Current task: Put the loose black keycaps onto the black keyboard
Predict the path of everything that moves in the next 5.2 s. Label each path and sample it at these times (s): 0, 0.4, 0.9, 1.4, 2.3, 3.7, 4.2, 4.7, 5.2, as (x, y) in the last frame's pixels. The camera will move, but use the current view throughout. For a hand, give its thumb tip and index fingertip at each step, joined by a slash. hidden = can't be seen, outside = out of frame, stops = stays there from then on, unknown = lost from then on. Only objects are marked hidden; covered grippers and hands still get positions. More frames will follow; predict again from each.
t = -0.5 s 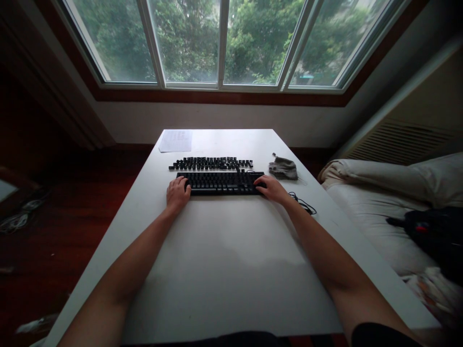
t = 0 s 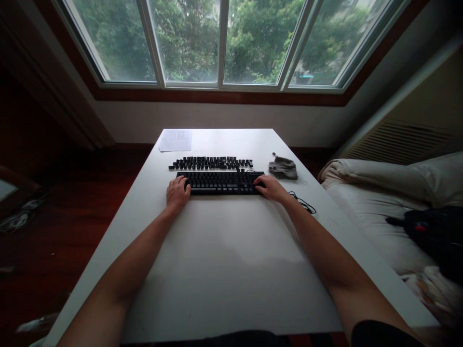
right hand: (256, 187)/(254, 185) (248, 183)/(247, 170) (239, 191)/(240, 176) (241, 170)/(241, 170) (247, 168)/(249, 169) (258, 184)/(261, 185) (258, 184)/(261, 185) (259, 184)/(262, 186) (261, 187)/(258, 186)

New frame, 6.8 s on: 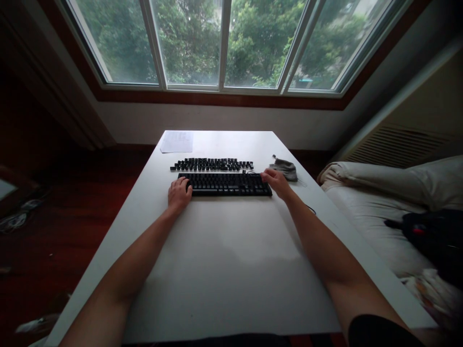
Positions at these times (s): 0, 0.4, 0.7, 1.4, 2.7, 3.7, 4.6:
right hand: (261, 174)/(264, 180) (256, 166)/(261, 173) (252, 170)/(256, 175) (255, 161)/(252, 164) (266, 175)/(264, 173) (269, 187)/(266, 185) (267, 186)/(267, 183)

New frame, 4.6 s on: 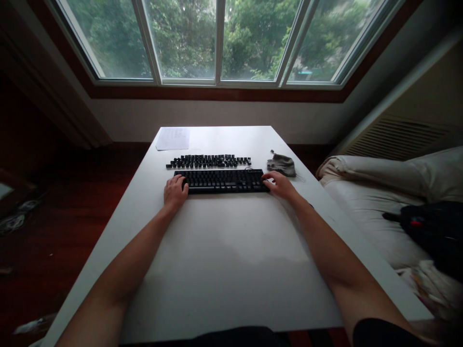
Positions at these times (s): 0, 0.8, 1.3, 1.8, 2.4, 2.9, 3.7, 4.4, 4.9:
right hand: (264, 182)/(263, 179) (251, 166)/(260, 173) (251, 164)/(257, 170) (250, 161)/(252, 161) (247, 161)/(251, 161) (250, 163)/(253, 162) (262, 179)/(265, 179) (261, 179)/(264, 181) (260, 175)/(263, 182)

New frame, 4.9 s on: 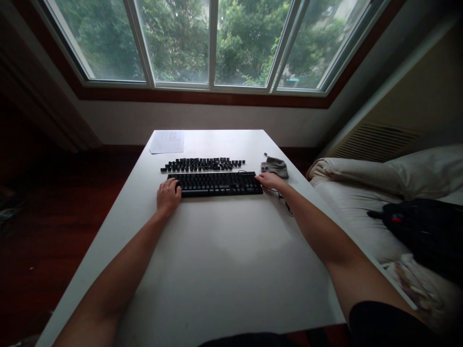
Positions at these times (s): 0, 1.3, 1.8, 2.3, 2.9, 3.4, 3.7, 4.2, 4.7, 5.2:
right hand: (255, 178)/(258, 184) (250, 164)/(249, 172) (260, 171)/(255, 171) (261, 184)/(256, 181) (261, 184)/(256, 181) (262, 183)/(257, 180) (261, 183)/(257, 180) (242, 175)/(241, 174) (232, 169)/(231, 166) (235, 167)/(235, 165)

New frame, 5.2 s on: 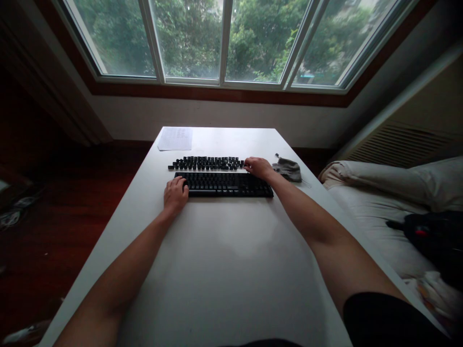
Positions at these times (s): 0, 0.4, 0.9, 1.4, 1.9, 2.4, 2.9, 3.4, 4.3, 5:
left hand: (186, 185)/(187, 180) (187, 186)/(188, 180) (187, 186)/(188, 180) (187, 186)/(188, 180) (187, 186)/(188, 180) (187, 186)/(187, 181) (187, 185)/(184, 180) (181, 183)/(179, 178) (201, 194)/(200, 184) (201, 192)/(200, 183)
right hand: (246, 168)/(246, 166) (263, 180)/(262, 179) (267, 186)/(265, 185) (265, 179)/(265, 181) (260, 165)/(269, 172) (261, 168)/(268, 175) (242, 167)/(244, 169) (236, 170)/(236, 167) (254, 185)/(253, 184) (254, 183)/(253, 184)

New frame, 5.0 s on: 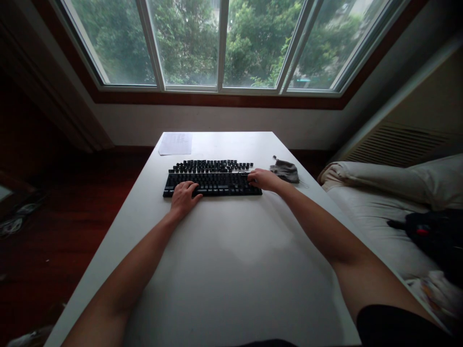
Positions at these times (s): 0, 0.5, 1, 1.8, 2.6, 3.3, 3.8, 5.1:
right hand: (251, 185)/(251, 185) (249, 171)/(250, 174) (237, 165)/(239, 164) (236, 168)/(235, 168) (230, 170)/(230, 168) (244, 179)/(242, 178) (244, 181)/(242, 181) (246, 182)/(242, 182)

